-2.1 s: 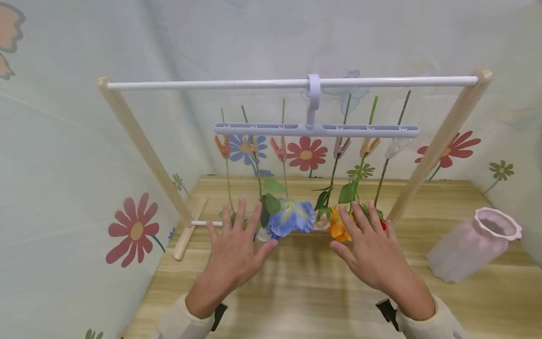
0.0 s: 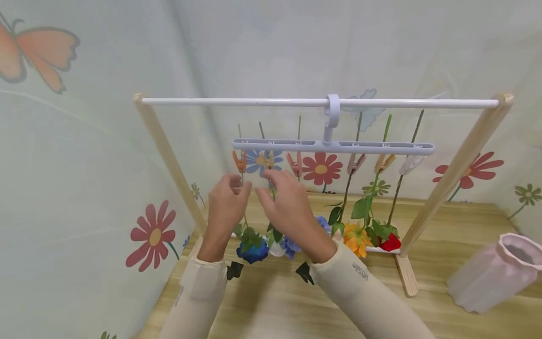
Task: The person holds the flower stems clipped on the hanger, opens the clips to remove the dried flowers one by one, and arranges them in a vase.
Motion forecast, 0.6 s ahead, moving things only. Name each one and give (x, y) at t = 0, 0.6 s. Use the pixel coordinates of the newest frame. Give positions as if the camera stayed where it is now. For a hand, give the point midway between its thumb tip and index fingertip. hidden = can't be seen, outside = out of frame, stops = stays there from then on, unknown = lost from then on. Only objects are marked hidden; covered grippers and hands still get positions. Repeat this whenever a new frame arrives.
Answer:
right hand: (254, 181) (241, 166)

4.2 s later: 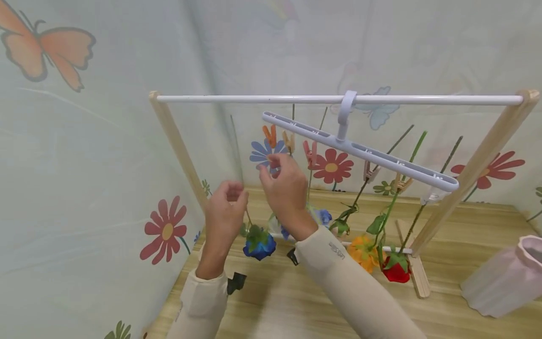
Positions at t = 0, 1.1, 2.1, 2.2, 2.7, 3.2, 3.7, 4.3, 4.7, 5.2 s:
dark blue rose: (258, 242) (206, 237) (229, 240) (230, 241) (240, 220) (258, 194) (294, 164) (406, 123) (508, 100) outside
left hand: (241, 189) (261, 197) (301, 220) (304, 222) (313, 218) (303, 213) (282, 203) (281, 193) (278, 190) (278, 189)
right hand: (261, 161) (273, 191) (306, 218) (309, 221) (324, 219) (339, 213) (368, 206) (434, 199) (494, 189) outside

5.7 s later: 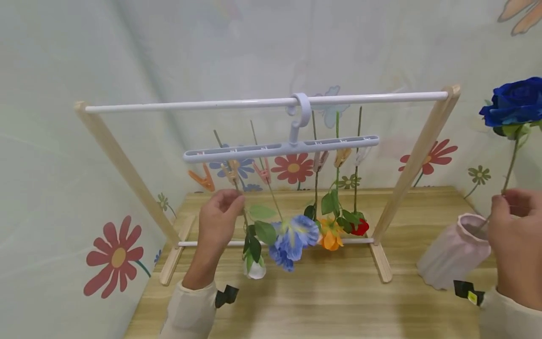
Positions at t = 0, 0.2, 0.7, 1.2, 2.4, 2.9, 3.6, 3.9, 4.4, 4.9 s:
dark blue rose: (517, 111) (519, 124) (472, 187) (458, 204) stops
white rose: (254, 263) (252, 264) (253, 264) (251, 265) (252, 268) (254, 271) (255, 274) (254, 274) (252, 276) (249, 278)
right hand: (490, 193) (488, 203) (488, 210) (481, 206) (271, 184) (230, 173) (227, 166) (228, 166) (229, 166) (225, 167)

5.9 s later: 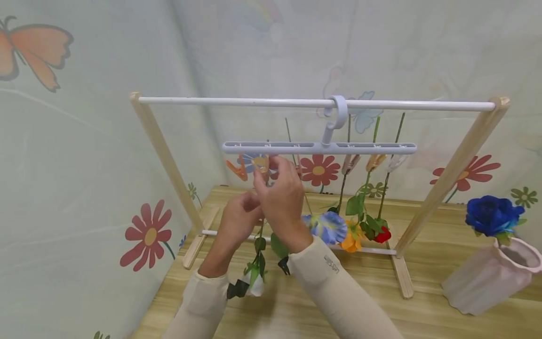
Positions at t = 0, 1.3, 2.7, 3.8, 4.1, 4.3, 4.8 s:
white rose: (256, 281) (226, 285) (191, 256) (196, 237) (199, 228) (200, 227) (204, 225)
left hand: (263, 202) (257, 220) (265, 216) (283, 219) (286, 219) stops
right hand: (257, 164) (274, 175) (290, 207) (287, 216) (289, 217) (290, 217) (296, 214)

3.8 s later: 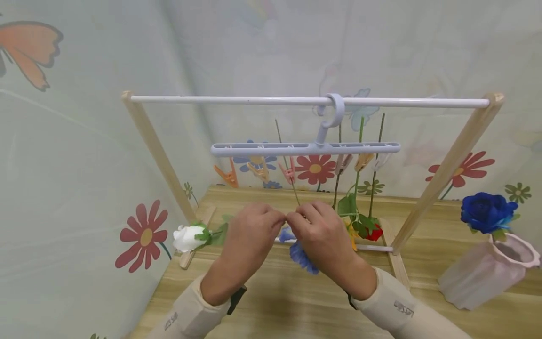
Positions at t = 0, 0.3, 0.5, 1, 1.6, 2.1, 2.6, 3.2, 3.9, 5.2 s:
white rose: (192, 237) (195, 229) (195, 227) (200, 225) (250, 158) (360, 103) (487, 80) outside outside (517, 195)
light blue iris flower: (301, 253) (301, 253) (301, 253) (301, 253) (301, 253) (306, 239) (305, 239) (300, 237) stops
left hand: (280, 218) (282, 218) (282, 218) (285, 217) (289, 215) (289, 193) stops
right hand: (284, 216) (286, 216) (287, 216) (293, 213) (326, 199) (374, 191) (435, 187) (519, 186) (530, 217) (512, 205)

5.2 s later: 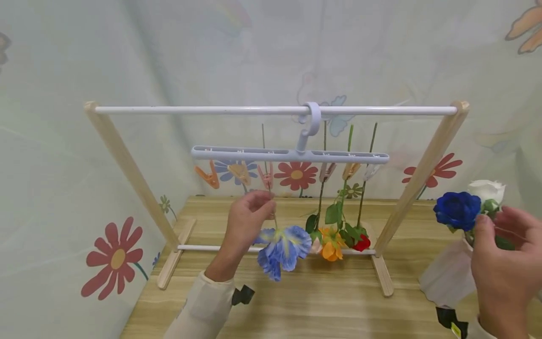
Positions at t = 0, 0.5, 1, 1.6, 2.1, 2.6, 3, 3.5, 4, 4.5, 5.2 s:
light blue iris flower: (283, 248) (283, 249) (281, 250) (281, 251) (281, 252) (278, 255) (276, 258) (277, 260) (278, 261) (273, 265) (260, 272)
left hand: (270, 200) (270, 200) (269, 200) (269, 202) (270, 202) (272, 202) (273, 202) (273, 205) (274, 205) (271, 209) (270, 222)
right hand: (483, 207) (414, 199) (368, 194) (332, 187) (289, 181) (266, 176) (264, 174) (266, 173) (268, 174) (265, 174) (262, 173)

